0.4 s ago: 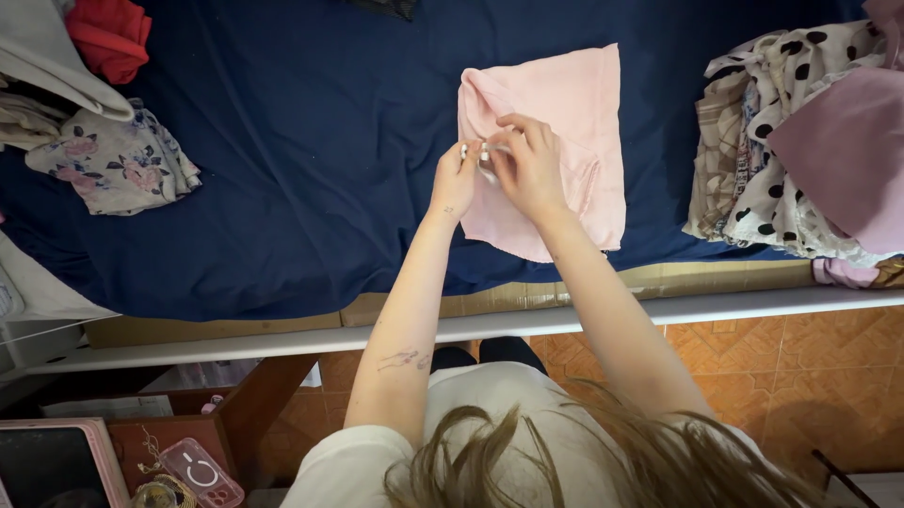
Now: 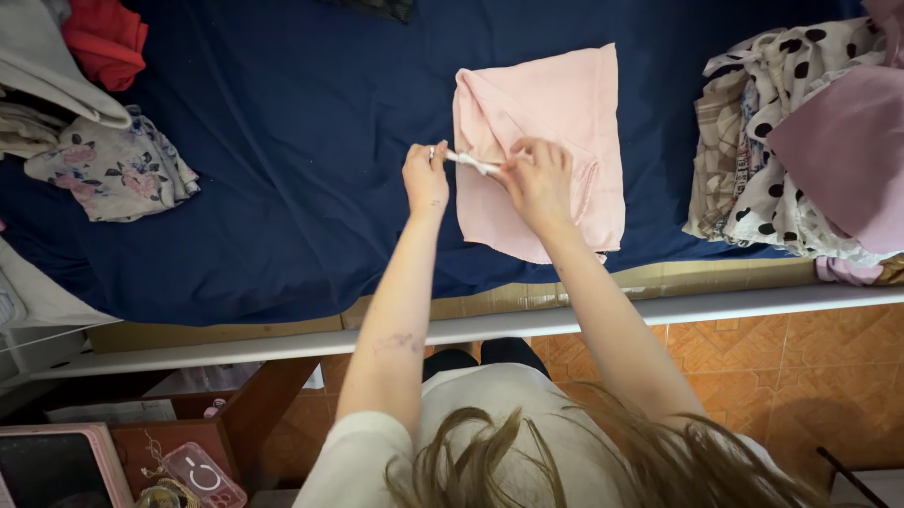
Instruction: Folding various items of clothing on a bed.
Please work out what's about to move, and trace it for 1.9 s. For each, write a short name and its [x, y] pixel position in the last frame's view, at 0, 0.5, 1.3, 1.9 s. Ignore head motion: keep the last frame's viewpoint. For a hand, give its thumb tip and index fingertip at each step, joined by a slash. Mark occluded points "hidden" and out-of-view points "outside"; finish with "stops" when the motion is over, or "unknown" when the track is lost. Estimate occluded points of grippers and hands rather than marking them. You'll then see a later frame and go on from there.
left hand: [445, 139]/[443, 151] [441, 123]/[441, 137] [479, 91]/[468, 79] [469, 201]/[480, 185]
right hand: [496, 175]/[508, 169] [574, 162]/[585, 147] [605, 78]/[609, 74] [626, 200]/[624, 190]

